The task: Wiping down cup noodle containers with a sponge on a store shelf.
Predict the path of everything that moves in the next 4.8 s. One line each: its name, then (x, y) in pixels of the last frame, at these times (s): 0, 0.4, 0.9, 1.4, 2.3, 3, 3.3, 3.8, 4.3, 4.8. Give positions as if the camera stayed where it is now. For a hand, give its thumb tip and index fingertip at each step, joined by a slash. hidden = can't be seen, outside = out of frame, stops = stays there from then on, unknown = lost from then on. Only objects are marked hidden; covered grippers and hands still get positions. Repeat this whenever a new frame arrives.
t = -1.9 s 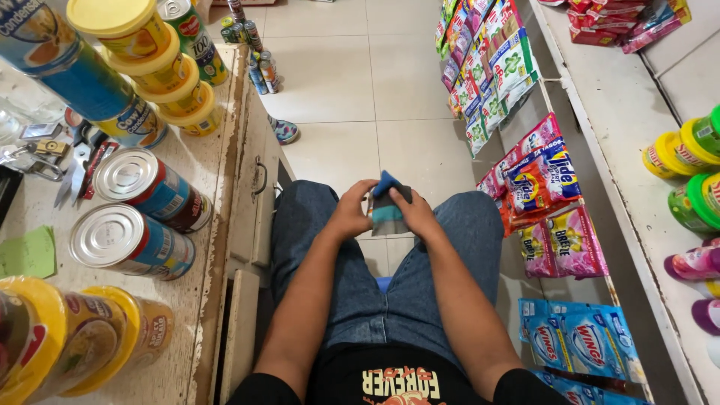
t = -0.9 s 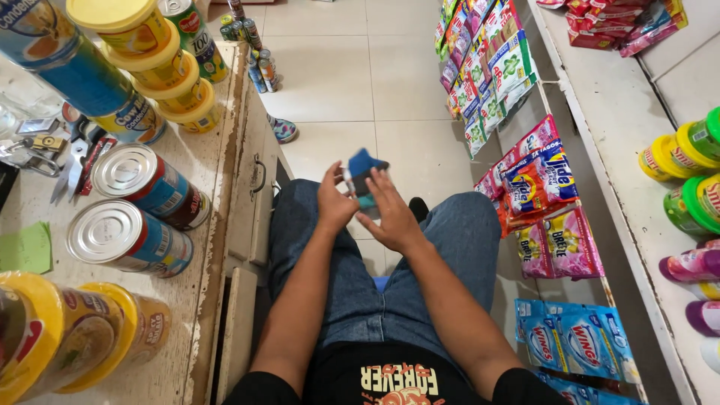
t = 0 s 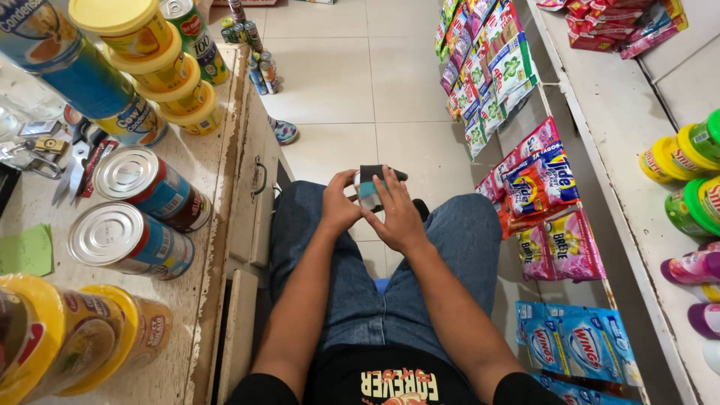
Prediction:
right hand: (362, 212)/(376, 175) (362, 212)/(379, 175) (367, 210)/(382, 175) (372, 207)/(385, 172) (366, 213)/(375, 177) (366, 214)/(375, 180) (371, 210)/(376, 192) (363, 213)/(375, 177) stops

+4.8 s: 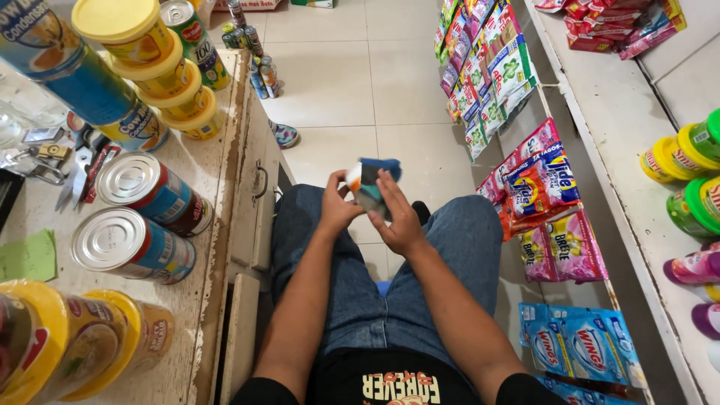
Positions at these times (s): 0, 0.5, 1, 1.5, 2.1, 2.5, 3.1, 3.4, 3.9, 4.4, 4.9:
small white and orange cup: (356, 182) (357, 178) (352, 179) (352, 186) (351, 188) (350, 189) (354, 193) (357, 195) (392, 185) stops
blue, teal and grey sponge cloth: (377, 183) (375, 186) (371, 180) (367, 178) (377, 191) (364, 185) (359, 180) (374, 189) (407, 184) stops
left hand: (372, 209)/(355, 176) (370, 204)/(351, 172) (370, 201)/(346, 171) (371, 201)/(348, 173) (384, 219)/(373, 185) (375, 207)/(354, 179) (369, 205)/(344, 175) (376, 217)/(365, 183) (396, 208)/(383, 163) outside (461, 390)/(581, 336)
right hand: (370, 212)/(378, 178) (375, 210)/(385, 176) (369, 215)/(376, 181) (368, 214)/(371, 187) (373, 213)/(375, 187) (367, 212)/(372, 186) (364, 215)/(369, 185) (374, 206)/(381, 175) (395, 188)/(405, 175) (394, 185)/(404, 171) (397, 184)/(408, 170)

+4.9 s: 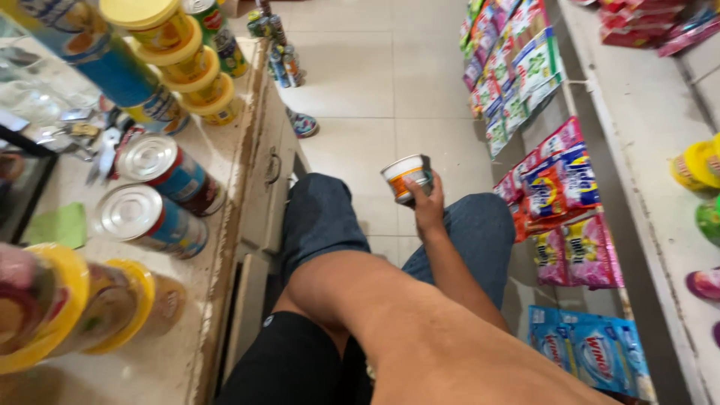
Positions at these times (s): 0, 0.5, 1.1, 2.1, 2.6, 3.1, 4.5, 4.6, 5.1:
small white and orange cup: (405, 179) (404, 178) (402, 182) (394, 181) (391, 180) hidden (363, 188) (377, 191) (406, 181)
blue, teal and grey sponge cloth: (424, 178) (422, 177) (423, 182) (372, 185) (371, 186) (375, 188) (379, 183) (394, 183) (387, 182)
left hand: outside/(595, 370) (493, 349)/(634, 251) (403, 204)/(411, 154) (381, 195)/(365, 176) (383, 196)/(372, 172) (380, 199)/(370, 175) (380, 200)/(363, 174) (389, 213)/(374, 179) (393, 211)/(375, 183)
right hand: (409, 180)/(421, 165) (408, 182)/(420, 167) (403, 190)/(424, 171) (374, 224)/(382, 190) (372, 225)/(380, 194) (375, 224)/(385, 189) (376, 215)/(389, 181) (390, 206)/(406, 176) (384, 212)/(393, 183)

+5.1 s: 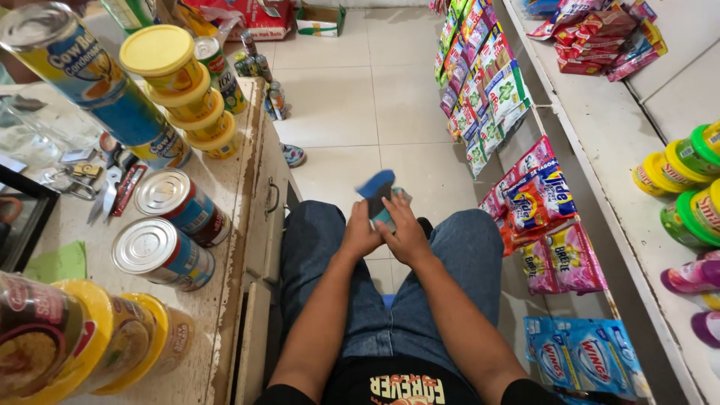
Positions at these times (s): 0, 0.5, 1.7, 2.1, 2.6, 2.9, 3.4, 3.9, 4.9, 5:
small white and orange cup: (396, 197) (371, 210) (360, 189) (375, 198) (381, 227) (378, 226) (373, 206) (372, 208) stops
blue, teal and grey sponge cloth: (379, 196) (384, 197) (375, 198) (386, 205) (396, 218) (387, 222) (379, 214) (383, 215) (378, 225) (380, 224)
left hand: (385, 226)/(367, 200) (387, 224)/(366, 203) (348, 199)/(373, 193) (370, 208)/(382, 199) (387, 243)/(390, 213) (393, 244)/(386, 220) (393, 227)/(381, 200) (388, 229)/(371, 199) (381, 218)/(382, 208) (382, 222)/(377, 205)
right hand: (378, 224)/(384, 197) (377, 225)/(392, 193) (364, 236)/(380, 194) (371, 229)/(393, 192) (389, 217)/(391, 204) (384, 223)/(383, 215) (376, 225)/(386, 197) (379, 223)/(387, 205) (367, 237)/(371, 208) (371, 232)/(375, 211)

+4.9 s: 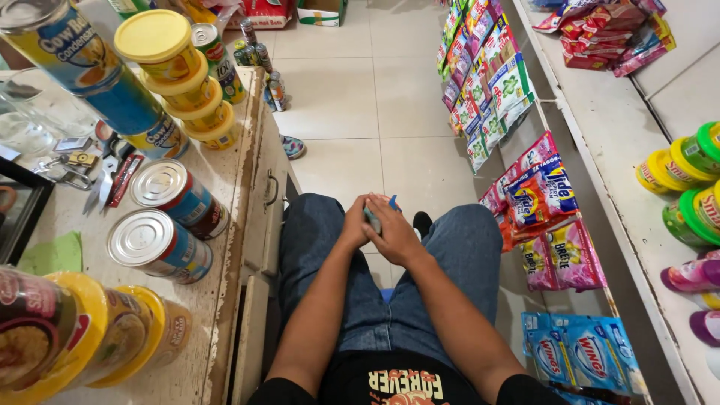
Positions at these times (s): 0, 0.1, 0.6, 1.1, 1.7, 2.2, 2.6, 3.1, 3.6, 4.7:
small white and orange cup: (369, 203) (369, 203) (377, 217) (386, 232) (386, 232) (386, 232) (372, 207) (385, 221) (382, 216) (363, 194)
blue, teal and grey sponge cloth: (376, 216) (378, 215) (377, 213) (393, 211) (379, 210) (397, 209) (383, 206) (401, 206) (396, 209) (375, 210)
left hand: (379, 209)/(380, 198) (380, 212)/(375, 196) (387, 230)/(388, 209) (392, 232)/(397, 208) (387, 219)/(383, 199) (392, 244)/(397, 211) (385, 218)/(379, 194) (386, 236)/(391, 203) (386, 232)/(388, 198) (363, 192)/(370, 194)
right hand: (364, 229)/(368, 199) (368, 224)/(372, 202) (368, 215)/(378, 189) (382, 208)/(392, 198) (372, 212)/(384, 189) (387, 202)/(400, 207) (380, 208)/(388, 189) (394, 199)/(398, 201) (388, 214)/(386, 203) (369, 215)/(391, 187)

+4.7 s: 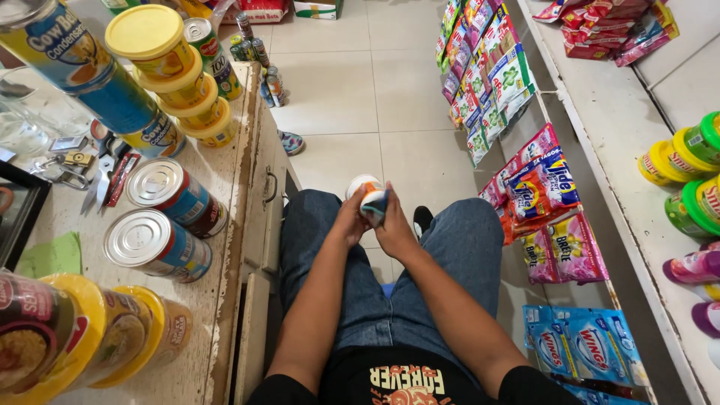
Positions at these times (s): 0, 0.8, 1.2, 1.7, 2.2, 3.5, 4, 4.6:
small white and orange cup: (363, 190) (364, 196) (368, 194) (369, 199) (368, 199) (377, 194) (376, 194) (382, 203)
blue, teal and grey sponge cloth: (376, 206) (385, 204) (388, 201) (388, 204) (391, 201) (383, 206) (385, 205) (404, 196)
left hand: (363, 188)/(370, 190) (381, 208)/(379, 202) (370, 192)/(380, 191) (366, 190)/(381, 195) (358, 186)/(378, 191) (366, 197)/(380, 199) (370, 204)/(368, 192) (375, 211)/(371, 193)
right hand: (369, 211)/(392, 183) (386, 216)/(389, 183) (379, 205)/(390, 181) (372, 212)/(394, 194) (379, 207)/(389, 189) (367, 216)/(398, 190) (372, 213)/(392, 185) (396, 193)/(398, 183)

